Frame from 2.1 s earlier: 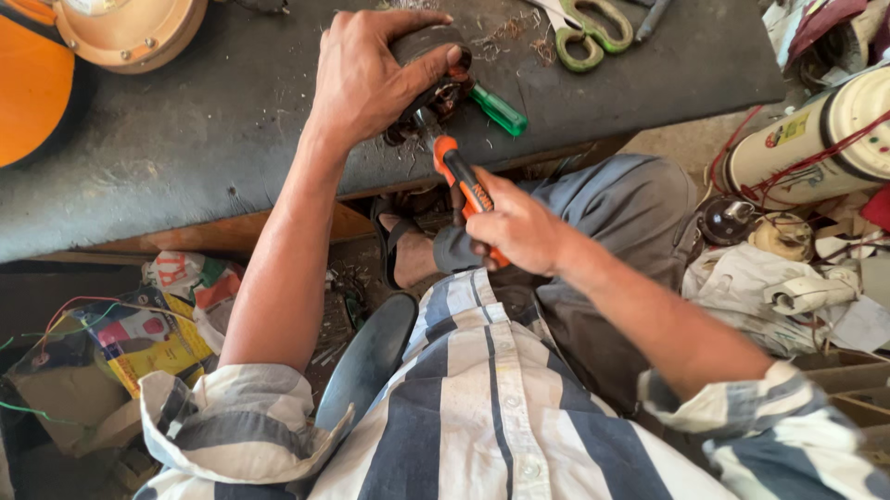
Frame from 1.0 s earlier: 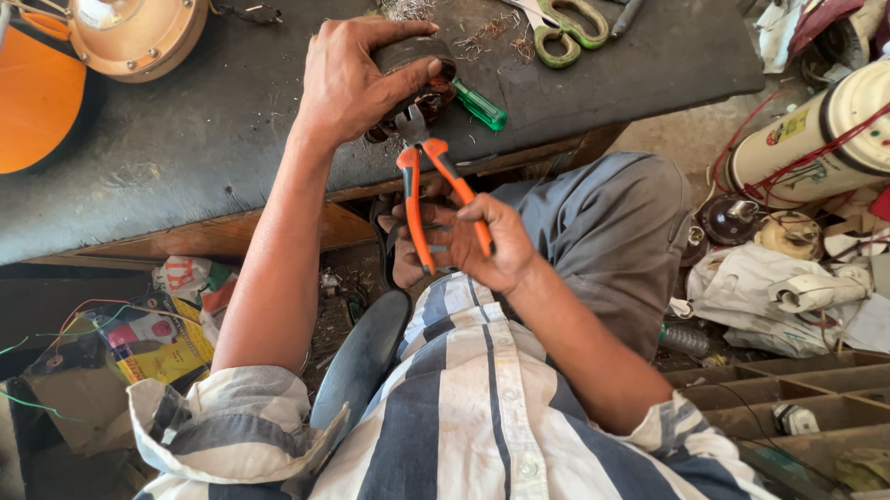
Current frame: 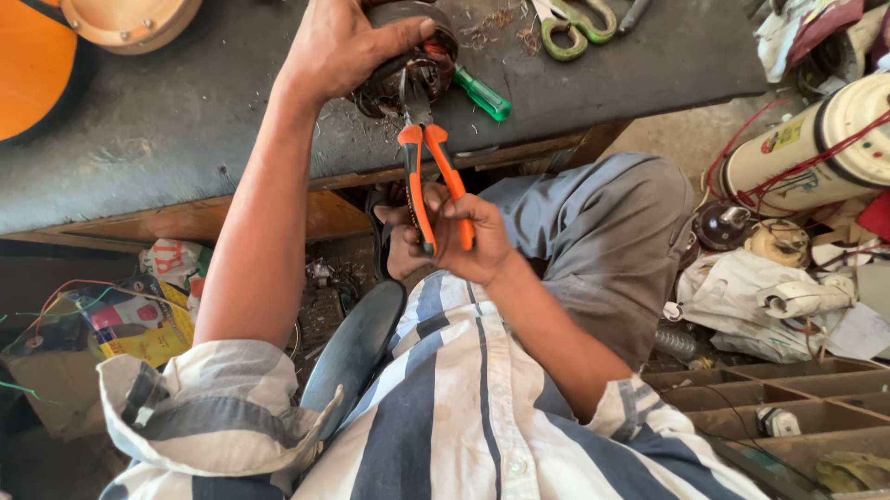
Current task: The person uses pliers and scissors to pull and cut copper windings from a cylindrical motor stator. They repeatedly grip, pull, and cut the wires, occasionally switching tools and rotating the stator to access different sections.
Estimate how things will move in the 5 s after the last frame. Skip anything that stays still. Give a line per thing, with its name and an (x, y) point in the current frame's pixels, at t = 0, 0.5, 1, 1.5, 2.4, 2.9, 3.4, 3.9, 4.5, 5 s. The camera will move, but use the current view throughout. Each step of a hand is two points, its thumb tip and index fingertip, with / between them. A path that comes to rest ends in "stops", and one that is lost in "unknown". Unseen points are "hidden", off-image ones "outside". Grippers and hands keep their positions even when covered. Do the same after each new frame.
orange-handled pliers: (421, 136) (465, 196) (505, 231) (486, 171) (550, 164) (540, 133) (496, 161) (484, 196) (451, 177) (441, 177)
motor stator with copper windings: (406, 61) (410, 60) (390, 54) (394, 72) (401, 96) (407, 101) (420, 104) (413, 93) stops
left hand: (421, 30)/(391, 9) (426, 15)/outside (398, 5)/outside (381, 33)/outside (381, 92)/outside (371, 110)/(472, 72) (408, 130)/(480, 35) (417, 76)/outside (420, 95)/(452, 2) (444, 78)/outside
right hand: (448, 206)/(435, 203) (503, 265)/(465, 231) (529, 297)/(500, 272) (544, 228)/(496, 189) (559, 241)/(538, 212) (571, 202)/(568, 153) (539, 194)/(528, 169) (558, 267)/(521, 244) (516, 239)/(491, 225) (479, 241)/(467, 225)

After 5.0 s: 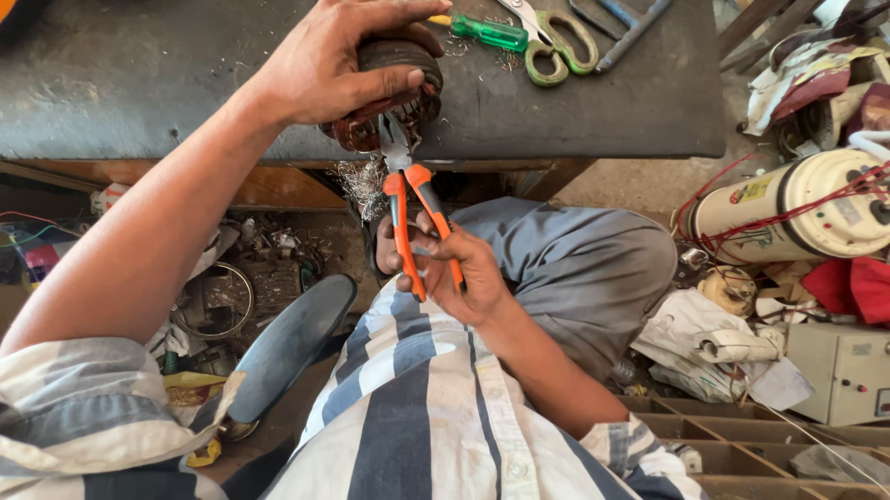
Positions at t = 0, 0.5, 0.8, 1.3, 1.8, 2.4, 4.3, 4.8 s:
orange-handled pliers: (406, 178) (424, 175) (422, 193) (420, 183) (422, 188) (436, 206) (479, 237) (543, 248)
left hand: (419, 81)/(436, 3) (403, 70)/outside (416, 72)/(441, 1) (412, 48)/(421, 17) (414, 49)/(419, 13) (419, 67)/outside (453, 56)/(419, 18) unknown
right hand: (433, 248)/(424, 230) (458, 251)/(448, 236) (449, 260)/(441, 239) (432, 233)/(436, 195) (433, 235)/(430, 200) (450, 258)/(440, 242) (513, 316)/(491, 292) (575, 322)/(554, 279)

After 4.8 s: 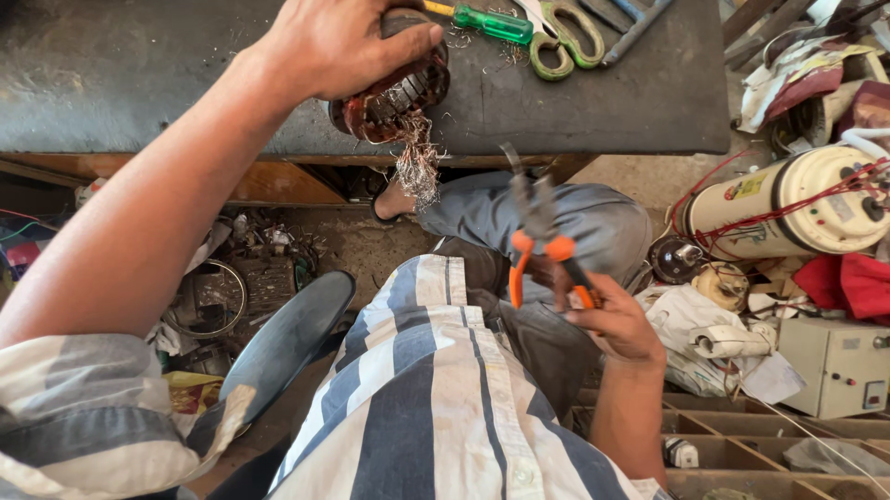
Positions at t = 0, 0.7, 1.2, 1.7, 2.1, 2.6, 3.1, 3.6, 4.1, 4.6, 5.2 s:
orange-handled pliers: (542, 244) (521, 217) (504, 177) (509, 169) (432, 185) (408, 140) (400, 141) (417, 159) (420, 165) (427, 175) (415, 157)
right hand: (575, 319)/(553, 275) (569, 297)/(561, 286) (549, 260)/(537, 250) (538, 262)/(508, 230) (496, 267)/(432, 224) (471, 193)/(397, 168) (441, 198)/(398, 173) (456, 237)/(432, 214) (445, 245)/(447, 221) (475, 245)/(451, 226) (457, 227)/(443, 215)

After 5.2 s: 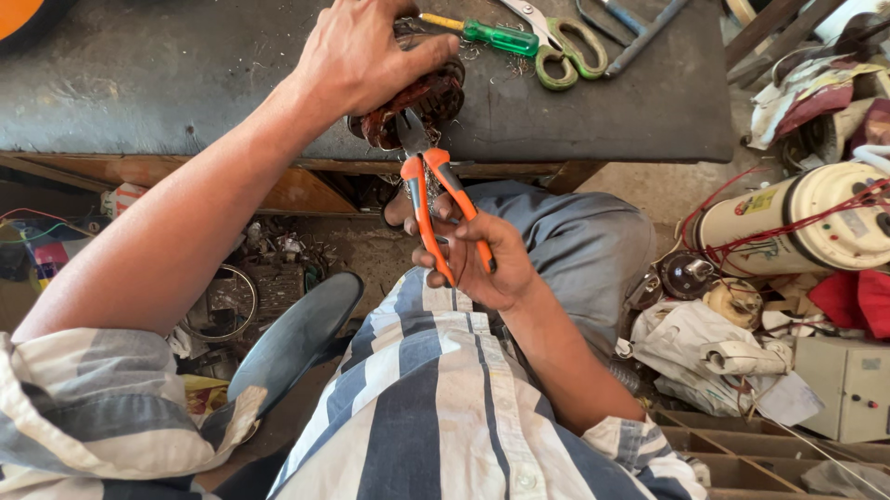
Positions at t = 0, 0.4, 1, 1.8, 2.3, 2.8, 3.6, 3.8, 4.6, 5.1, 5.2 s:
orange-handled pliers: (424, 164) (432, 208) (452, 217) (430, 194) (431, 207) (434, 207) (439, 209) (438, 211) (459, 258) (484, 221) (482, 223)
motor stator with copper windings: (410, 89) (410, 95) (411, 102) (410, 100) (411, 96) (411, 92) (407, 92) (408, 92) (365, 51) (362, 59) (356, 56)
right hand: (463, 232)/(450, 220) (453, 282)/(444, 252) (509, 300)/(459, 271) (453, 282)/(439, 247) (438, 271)/(438, 236) (445, 265)/(436, 240) (446, 259)/(443, 226) (446, 258)/(441, 235) (501, 325)/(473, 303) (512, 292)/(491, 269) (510, 294)/(489, 270)

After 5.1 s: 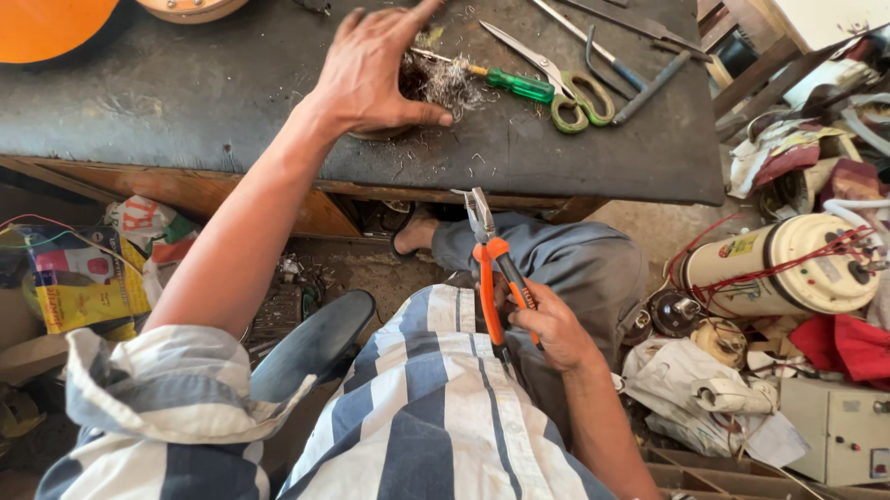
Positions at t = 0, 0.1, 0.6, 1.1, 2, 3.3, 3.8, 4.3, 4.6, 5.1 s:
orange-handled pliers: (489, 250) (487, 251) (455, 185) (424, 140) (416, 139) (419, 210) (430, 207) (416, 188) stops
left hand: (446, 119)/outside (438, 113)/(439, 5) (396, 24)/outside (384, 40)/outside outside (431, 106)/(425, 55) (441, 106)/(436, 52) (429, 96)/(421, 44) (432, 100)/(422, 48) (445, 97)/(432, 44)
right hand: (515, 319)/(494, 297) (512, 321)/(492, 297) (509, 259)/(471, 241) (485, 202)/(406, 164) (453, 207)/(416, 170) (415, 254)/(427, 210) (449, 277)/(428, 242) (435, 257)/(414, 224) (433, 266)/(420, 238) (422, 245)/(416, 227)

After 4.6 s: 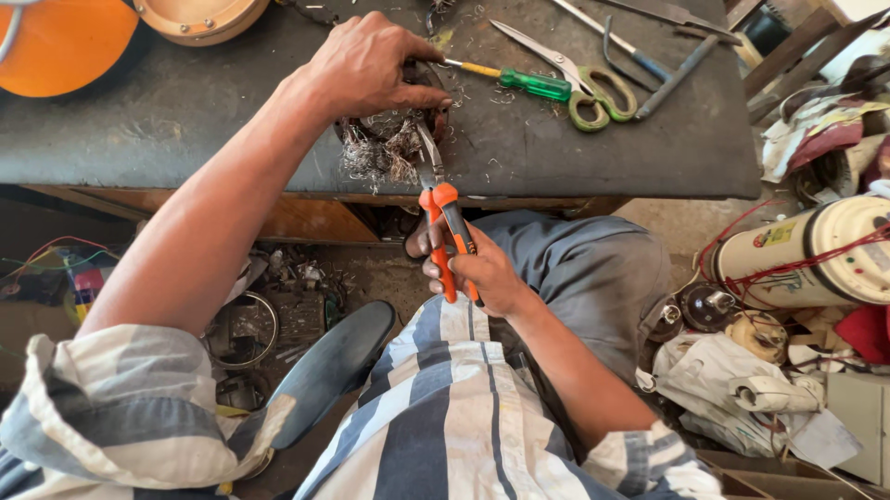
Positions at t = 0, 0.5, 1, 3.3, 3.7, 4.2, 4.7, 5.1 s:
orange-handled pliers: (438, 197) (439, 196) (439, 194) (446, 198) (439, 209) (456, 205) (451, 207) (447, 204)
motor stator with copper windings: (395, 108) (403, 106) (403, 103) (413, 107) (421, 111) (423, 102) (417, 115) (401, 112)
left hand: (445, 104)/(433, 51) (458, 100)/(443, 46) (453, 99)/(443, 46) (466, 110)/(450, 57) (466, 133)/(459, 78) (471, 117)/(458, 68) (469, 118)/(457, 67) (453, 110)/(443, 49)
right hand: (453, 272)/(438, 244) (441, 250)/(434, 232) (439, 249)/(441, 222) (451, 242)/(436, 220) (440, 243)/(430, 218) (462, 256)/(448, 238) (467, 268)/(437, 233) (467, 259)/(435, 241)

